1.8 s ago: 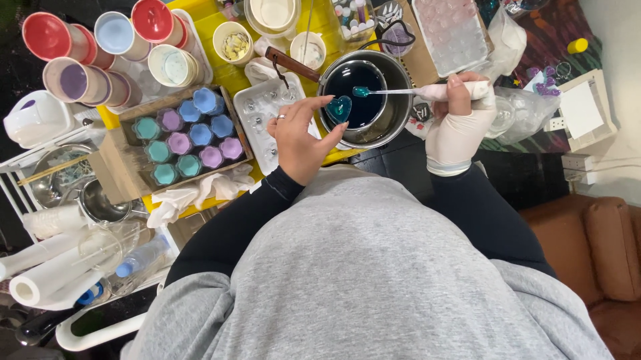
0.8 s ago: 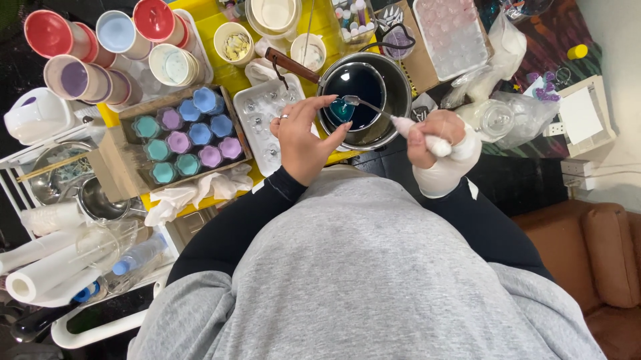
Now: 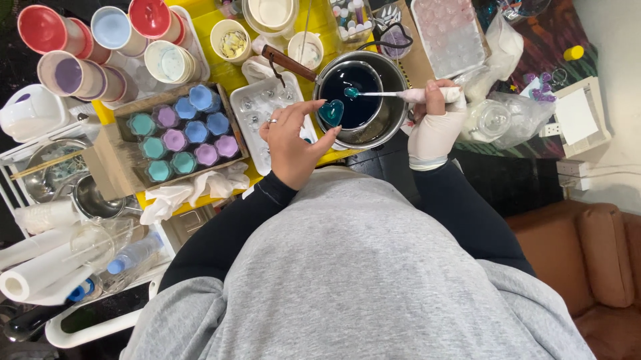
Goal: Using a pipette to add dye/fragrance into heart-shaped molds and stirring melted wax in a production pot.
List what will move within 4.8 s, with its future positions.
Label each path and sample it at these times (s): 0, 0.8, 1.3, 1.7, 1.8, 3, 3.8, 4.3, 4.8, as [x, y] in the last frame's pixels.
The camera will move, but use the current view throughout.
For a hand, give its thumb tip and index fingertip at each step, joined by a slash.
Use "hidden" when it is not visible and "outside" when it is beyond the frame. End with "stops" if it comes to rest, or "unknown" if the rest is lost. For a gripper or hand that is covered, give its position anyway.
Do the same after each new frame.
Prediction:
heart-shaped mold with teal wax: [332, 112] [341, 113] stops
long metal spoon with white wrapped handle: [405, 95] [406, 115] [396, 130] [393, 137] [395, 135] [420, 101] [406, 131] [424, 108] [415, 102]
left hand: [337, 131]/[323, 107] [346, 131]/[334, 106] [345, 132]/[333, 107] [347, 132]/[334, 106] [345, 132]/[334, 106] [346, 135]/[333, 111] [351, 132]/[340, 106] [348, 131]/[336, 106] [347, 133]/[334, 107]
right hand: [433, 83]/[435, 85] [431, 112]/[433, 112] [411, 136]/[422, 140] [405, 143]/[414, 148] [406, 142]/[417, 146] [454, 90]/[453, 92] [427, 139]/[437, 138] [446, 113]/[452, 112] [445, 94]/[444, 96]

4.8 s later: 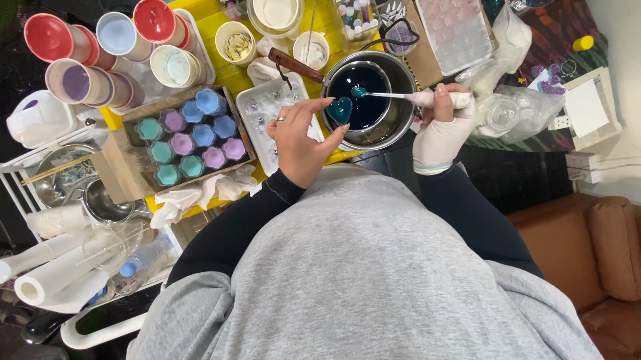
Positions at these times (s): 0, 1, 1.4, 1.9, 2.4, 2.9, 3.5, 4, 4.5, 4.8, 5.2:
long metal spoon with white wrapped handle: [413, 97] [410, 133] [427, 117] [407, 101] [417, 94] [411, 110] [394, 131] [405, 106] [415, 98] [420, 104] [407, 119]
right hand: [443, 88]/[443, 90] [431, 142]/[437, 143] [458, 124]/[462, 117] [429, 93]/[431, 93] [452, 85]/[454, 85] [441, 104]/[446, 104] [409, 140]/[418, 142] [427, 105]/[431, 104] [446, 89]/[448, 89] [453, 95]/[459, 94] [432, 121]/[438, 117]

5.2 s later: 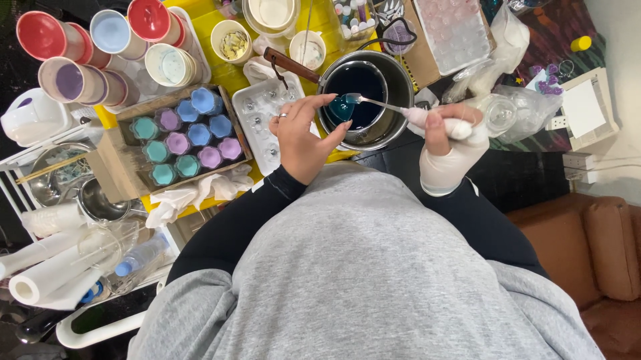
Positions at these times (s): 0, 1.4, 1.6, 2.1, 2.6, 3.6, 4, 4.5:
long metal spoon with white wrapped handle: [409, 113] [420, 93] [420, 99] [405, 122] [424, 103] [415, 98] [401, 117] [415, 111]
right hand: [434, 115]/[440, 111] [453, 84]/[455, 84] [454, 91]/[458, 90] [425, 131]/[434, 134] [456, 102]/[460, 102] [449, 89]/[449, 91] [425, 121]/[430, 119] [441, 118]/[447, 117]

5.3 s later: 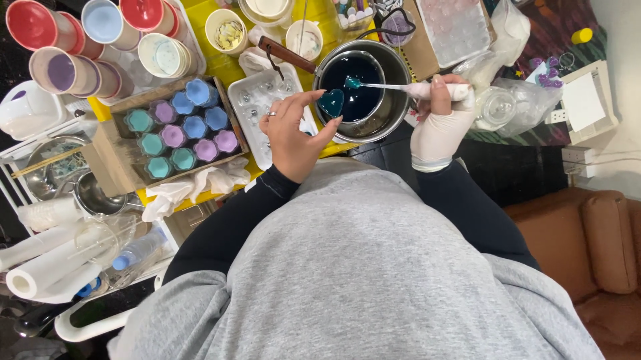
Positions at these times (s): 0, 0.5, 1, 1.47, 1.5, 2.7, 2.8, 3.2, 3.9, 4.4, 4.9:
heart-shaped mold with teal wax: [332, 102] [342, 108] stops
long metal spoon with white wrapped handle: [408, 88] [418, 101] [401, 125] [412, 95] [411, 96] [413, 115] [410, 120] [407, 121] [410, 93] [418, 100] [405, 122]
left hand: [337, 122]/[322, 96] [347, 126]/[333, 101] stops
right hand: [439, 79]/[439, 81] [452, 95]/[456, 94] [421, 137]/[430, 137] [435, 95]/[440, 94] [432, 94]/[436, 94] [439, 119]/[444, 116] [432, 129]/[438, 128] [429, 136]/[435, 132] [442, 85]/[439, 89] [454, 92]/[456, 92] [427, 132]/[434, 133]

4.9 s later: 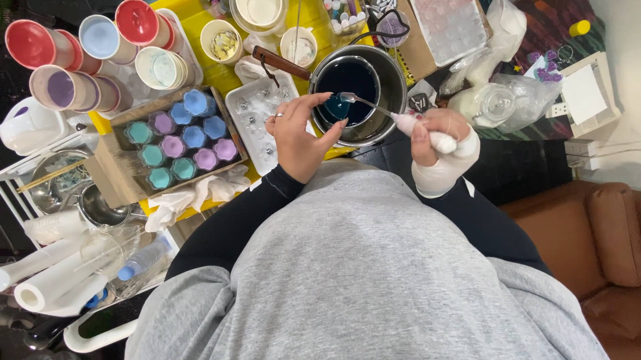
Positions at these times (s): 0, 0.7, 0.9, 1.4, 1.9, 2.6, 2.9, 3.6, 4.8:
long metal spoon with white wrapped handle: [398, 118] [416, 100] [420, 95] [406, 91] [407, 100] [391, 123] [410, 98] [408, 91] [389, 133]
right hand: [420, 127]/[427, 128] [452, 95]/[453, 95] [450, 93]/[454, 92] [436, 85]/[436, 87] [441, 93]/[443, 97] [408, 134]/[417, 136] [435, 101]/[440, 100] [440, 84]/[441, 87] [399, 147]/[410, 151]

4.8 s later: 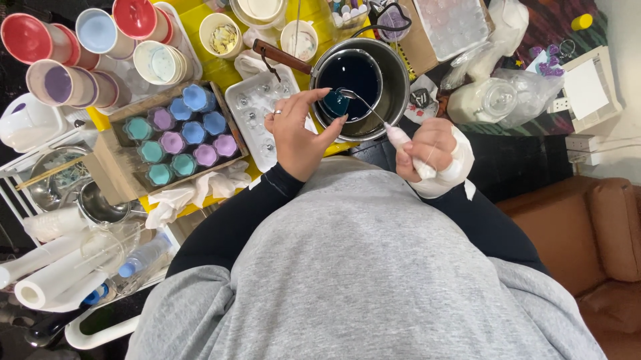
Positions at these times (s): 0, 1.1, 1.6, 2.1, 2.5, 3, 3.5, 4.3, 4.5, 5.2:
heart-shaped mold with teal wax: [337, 101] [334, 101] [339, 100] [341, 100] [341, 101] [340, 100] [335, 101] [277, 139] [265, 149] [268, 160]
long metal spoon with white wrapped handle: [391, 129] [413, 84] [417, 94] [404, 110] [398, 119] [403, 118] [415, 103] [385, 96] stops
left hand: [343, 121]/[327, 93] [340, 121]/[323, 94] [345, 120]/[329, 93] [346, 120]/[331, 93] [346, 121]/[331, 94] [345, 121]/[330, 93] [341, 121]/[325, 95] [287, 155]/[266, 133] [275, 163]/[256, 145] [275, 171]/[260, 157]
right hand: [401, 143]/[412, 148] [445, 76]/[446, 77] [451, 85]/[456, 87] [428, 119]/[431, 122] [417, 130]/[427, 131] [421, 127]/[433, 129] [437, 113]/[443, 112] [406, 100]/[418, 92] [405, 99]/[415, 96] [406, 102]/[419, 94]

